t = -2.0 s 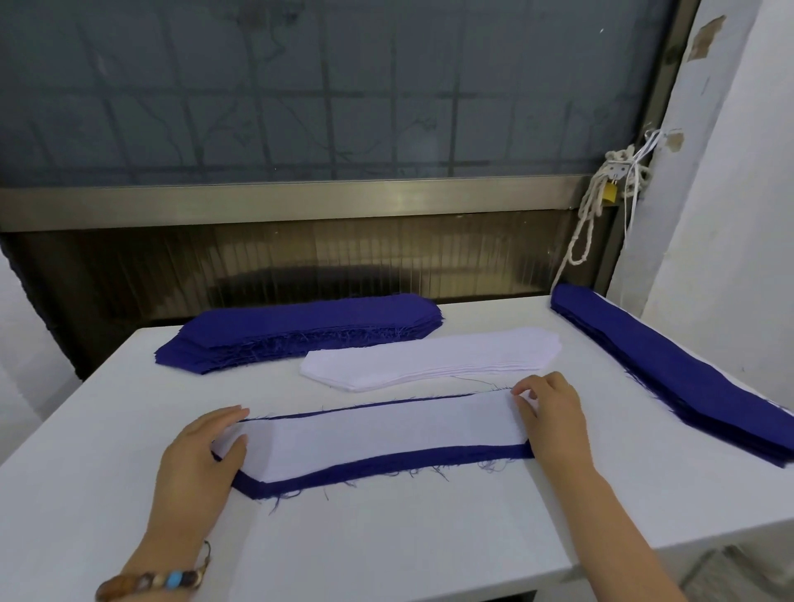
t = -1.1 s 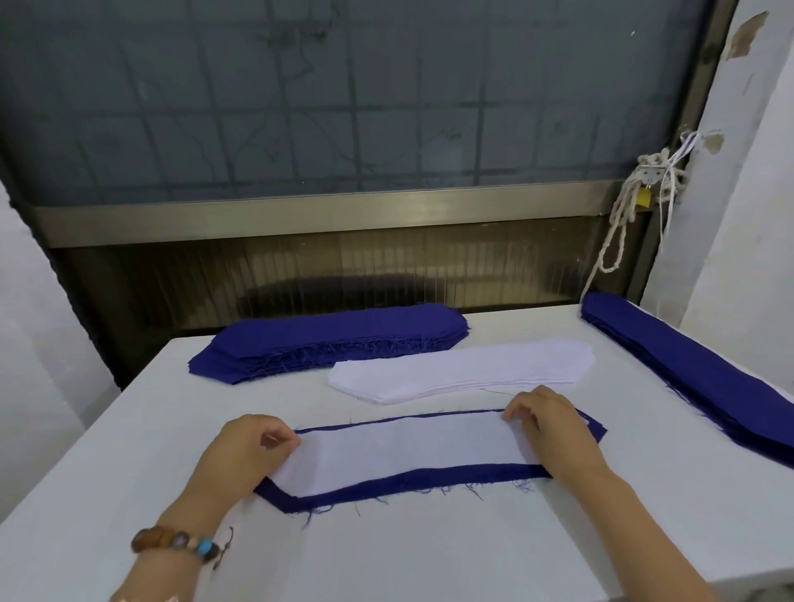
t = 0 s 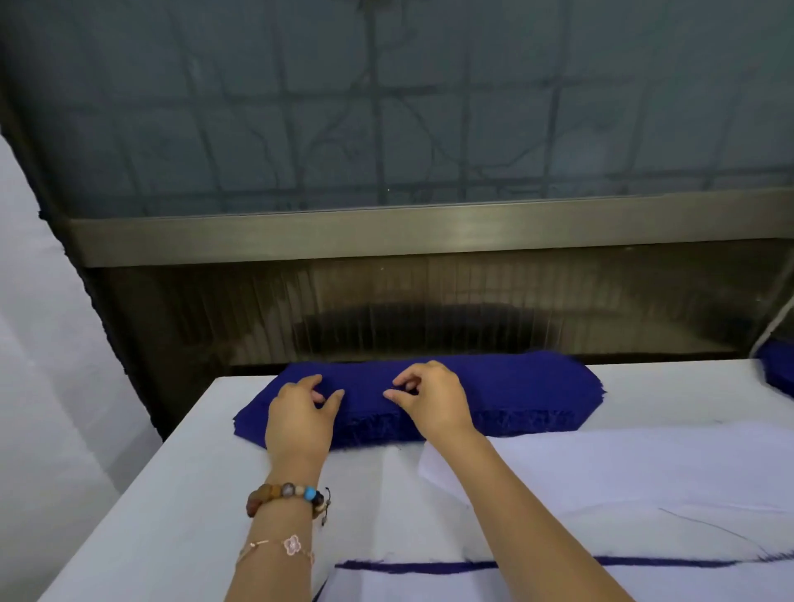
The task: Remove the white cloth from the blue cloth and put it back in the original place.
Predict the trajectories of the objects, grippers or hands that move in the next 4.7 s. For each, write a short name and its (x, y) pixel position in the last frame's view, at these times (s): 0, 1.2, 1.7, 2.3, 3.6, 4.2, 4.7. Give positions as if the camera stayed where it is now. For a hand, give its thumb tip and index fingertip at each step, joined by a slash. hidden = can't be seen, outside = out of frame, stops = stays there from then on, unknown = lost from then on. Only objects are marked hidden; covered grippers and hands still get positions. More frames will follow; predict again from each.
left hand: (336, 387)/(314, 371) (323, 387)/(314, 369) (328, 386)/(324, 389) (331, 400)/(302, 364) (299, 371)/(302, 358) (288, 366)/(281, 361) (279, 365)/(289, 378)
right hand: (387, 388)/(397, 380) (385, 395)/(397, 388) (386, 393)/(397, 391) (386, 396)/(396, 388) (381, 386)/(387, 335) (447, 365)/(458, 358) (541, 362)/(565, 366)

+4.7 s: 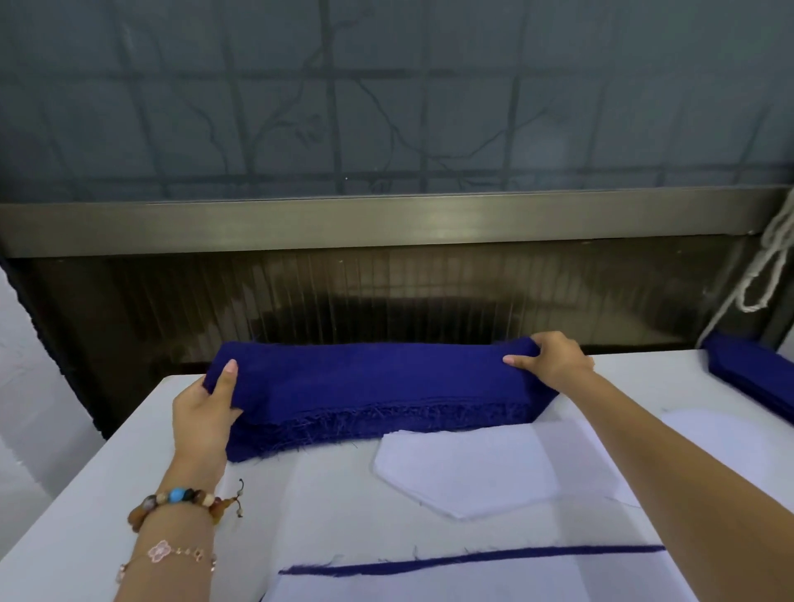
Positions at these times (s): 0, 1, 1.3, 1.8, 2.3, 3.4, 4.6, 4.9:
blue cloth piece: (385, 375) (437, 399) (480, 490) (508, 579) (511, 597) (504, 595) (411, 569) (411, 569)
left hand: (230, 362)/(242, 375) (281, 418)/(275, 383) (276, 519)/(271, 473) outside/(297, 566) outside/(297, 588) outside/(263, 588) (286, 422)/(301, 413) (269, 401)/(256, 386)
right hand: (503, 355)/(526, 359) (635, 383)/(643, 390) (707, 453)/(708, 464) (784, 548)/(783, 552) (776, 553)/outside outside (478, 426)/(461, 428) (402, 388)/(387, 377)

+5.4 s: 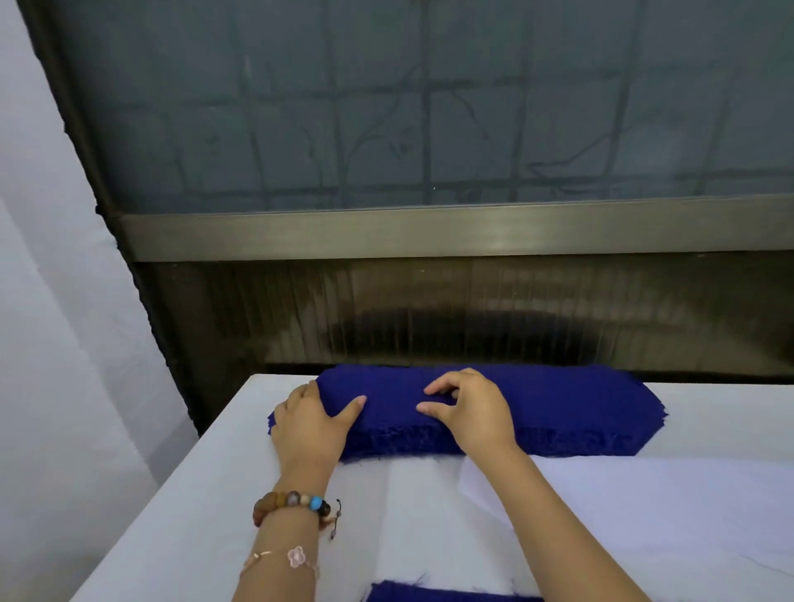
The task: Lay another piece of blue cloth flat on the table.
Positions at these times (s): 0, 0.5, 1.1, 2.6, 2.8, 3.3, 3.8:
left hand: (360, 390)/(315, 381) (329, 393)/(324, 378) (307, 385)/(308, 376) (293, 376)/(297, 369) (294, 380)/(296, 373) (321, 379)/(326, 362) (329, 392)/(328, 366)
right hand: (417, 403)/(426, 390) (419, 401)/(428, 389) (419, 401)/(428, 388) (519, 375)/(531, 366) (562, 375)/(579, 372) (617, 392)/(622, 406) (634, 381)/(648, 397)

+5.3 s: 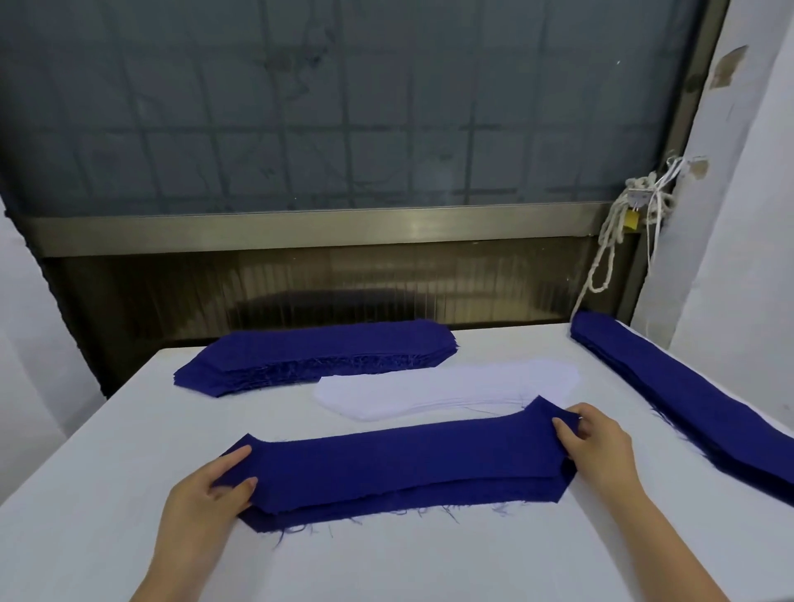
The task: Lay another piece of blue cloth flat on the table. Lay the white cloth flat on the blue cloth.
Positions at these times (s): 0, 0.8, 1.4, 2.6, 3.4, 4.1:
blue cloth piece: (399, 457) (399, 471) (397, 470) (402, 474) stops
left hand: (251, 480)/(251, 447) (257, 490)/(255, 458) (227, 498)/(234, 472) (346, 374)/(334, 359) (342, 382)/(327, 371) (336, 371)/(330, 377)
right hand: (557, 422)/(559, 426) (557, 433)/(562, 431) (570, 437)/(559, 433) (482, 380)/(473, 379) (449, 385)/(451, 378) (450, 384)/(451, 378)

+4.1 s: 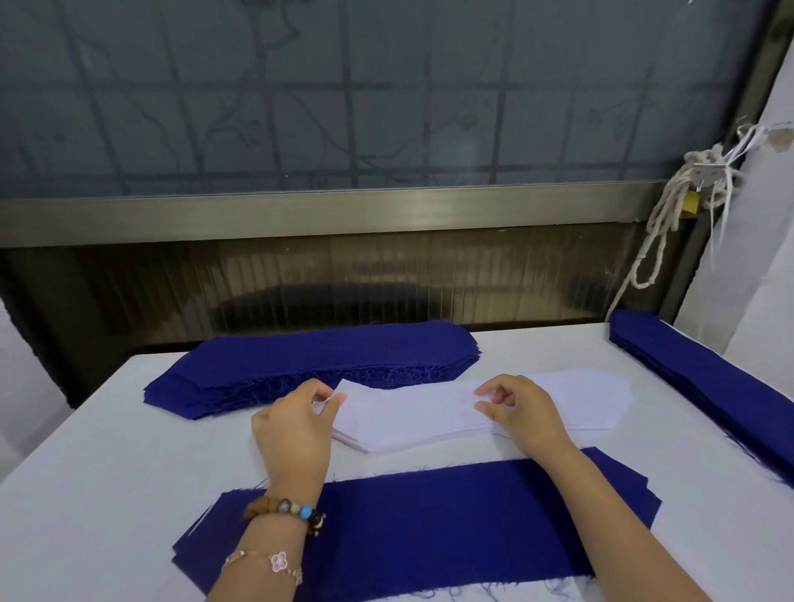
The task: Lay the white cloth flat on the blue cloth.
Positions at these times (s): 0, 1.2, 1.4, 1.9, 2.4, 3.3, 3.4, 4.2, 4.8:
white cloth piece: (469, 405) (467, 402) (461, 401) (468, 404) (470, 405) (448, 402) (440, 409) (414, 496) (415, 498)
left hand: (338, 389)/(331, 397) (343, 401)/(350, 397) (335, 400)/(344, 395) (337, 398)/(346, 393) (339, 399)/(344, 388) (288, 402)/(286, 376) (271, 417)/(268, 390) (233, 526)/(241, 501) (240, 528)/(239, 502)
right hand: (476, 402)/(477, 395) (488, 398)/(497, 376) (525, 390)/(543, 376) (573, 381)/(595, 378) (618, 381)/(621, 392) (611, 379)/(614, 395) (609, 386)/(613, 400) (616, 470)/(628, 491) (617, 462)/(631, 489)

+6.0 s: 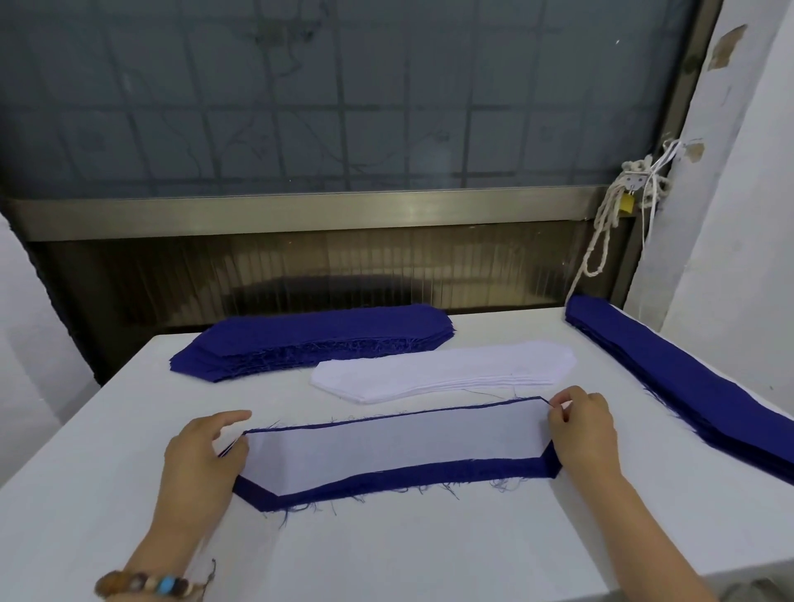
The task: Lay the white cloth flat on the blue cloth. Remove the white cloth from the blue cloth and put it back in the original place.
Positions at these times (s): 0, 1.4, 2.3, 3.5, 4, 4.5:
white cloth piece: (444, 369) (435, 358) (432, 355) (430, 356) (433, 356) (443, 356)
left hand: (237, 439)/(248, 415) (335, 365)/(324, 356) (330, 351)/(328, 338) (326, 359)/(338, 354) (320, 372)/(329, 358) (319, 369)/(323, 355)
right hand: (564, 407)/(557, 407) (449, 362)/(445, 349) (449, 362)/(447, 351) (451, 363)/(456, 347) (513, 352)/(524, 351) (563, 350)/(572, 350)

